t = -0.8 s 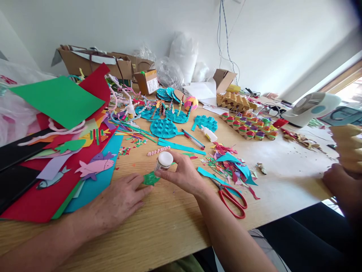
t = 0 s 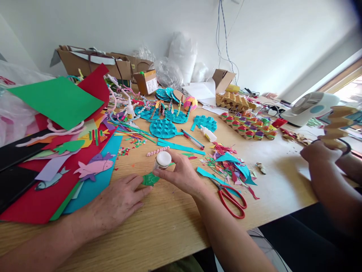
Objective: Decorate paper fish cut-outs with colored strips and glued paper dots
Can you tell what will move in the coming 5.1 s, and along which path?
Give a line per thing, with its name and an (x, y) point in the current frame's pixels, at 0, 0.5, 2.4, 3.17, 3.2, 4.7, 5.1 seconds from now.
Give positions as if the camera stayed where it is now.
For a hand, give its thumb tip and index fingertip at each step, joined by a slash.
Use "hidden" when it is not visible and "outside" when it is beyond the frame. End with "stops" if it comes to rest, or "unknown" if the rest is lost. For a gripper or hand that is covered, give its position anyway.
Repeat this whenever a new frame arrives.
white glue bottle: (162, 162) (166, 159) (155, 166) (159, 164) (159, 164) (154, 168) (158, 167)
right hand: (153, 172)/(157, 167) (156, 168)/(158, 163) (144, 176)/(148, 168) (148, 176)/(151, 169) (148, 175)/(151, 169) (145, 180)/(150, 175) (148, 179)/(154, 173)

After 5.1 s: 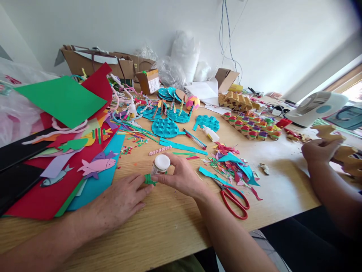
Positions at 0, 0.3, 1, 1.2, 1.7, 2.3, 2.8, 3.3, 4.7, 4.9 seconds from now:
white glue bottle: (160, 166) (160, 167) (162, 162) (168, 159) (166, 159) (162, 160) (159, 162) (162, 165) (160, 167) (164, 162)
right hand: (150, 178)/(156, 172) (153, 178)/(157, 172) (154, 170)/(157, 167) (159, 168)/(161, 163) (156, 169)/(160, 163) (151, 169)/(153, 159) (150, 172)/(151, 161) (154, 176)/(157, 170) (150, 178)/(155, 173) (156, 173)/(160, 168)

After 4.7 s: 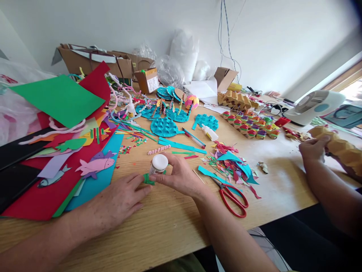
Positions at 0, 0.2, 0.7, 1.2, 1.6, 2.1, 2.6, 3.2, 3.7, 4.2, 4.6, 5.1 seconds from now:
white glue bottle: (158, 166) (162, 161) (178, 151) (183, 147) (178, 158) (183, 139) (198, 130) (198, 130) (203, 131) stops
right hand: (149, 178)/(153, 172) (154, 172)/(159, 167) (171, 154)/(172, 150) (189, 139)/(189, 138) (183, 151)/(181, 150) (189, 148)/(189, 141) (199, 133)/(201, 134) (196, 132)/(197, 129) (190, 194)/(184, 193) (182, 218)/(177, 215) (181, 220)/(177, 217) (179, 220)/(175, 217)

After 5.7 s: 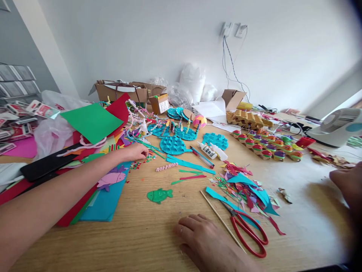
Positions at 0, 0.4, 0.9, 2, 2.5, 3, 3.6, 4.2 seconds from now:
left hand: (143, 157)/(143, 160) (133, 161)/(136, 163) (137, 162)/(141, 164) (127, 162)/(128, 168) (130, 162)/(135, 163) (139, 160)/(143, 161) (142, 162)/(146, 163) (137, 153)/(143, 159)

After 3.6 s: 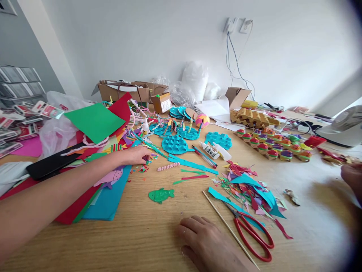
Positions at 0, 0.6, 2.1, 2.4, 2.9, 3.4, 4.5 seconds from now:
left hand: (144, 161)/(148, 162) (139, 152)/(145, 158) (144, 159)/(147, 161) (144, 159)/(145, 162) (144, 160)/(145, 163) (143, 156)/(142, 156) (146, 154)/(146, 153)
right hand: (184, 245)/(179, 241) (186, 246)/(179, 241) (186, 243)/(180, 239) (186, 245)/(180, 241) (186, 243)/(179, 239) (185, 234)/(180, 235) (147, 157)/(147, 158)

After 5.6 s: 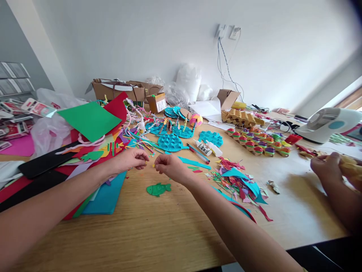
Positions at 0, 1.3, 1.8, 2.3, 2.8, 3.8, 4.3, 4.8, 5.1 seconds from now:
small yellow paper dot: hidden hidden (163, 185) (161, 184) (156, 186) stops
left hand: (150, 164)/(149, 162) (157, 189)/(158, 191) (165, 185)/(162, 182) (156, 181)/(158, 182) (141, 187)/(150, 191) stops
right hand: (157, 168)/(155, 168) (188, 197)/(183, 198) (167, 188)/(164, 191) (166, 186)/(162, 189) (161, 185)/(156, 188) (158, 184)/(155, 186) stops

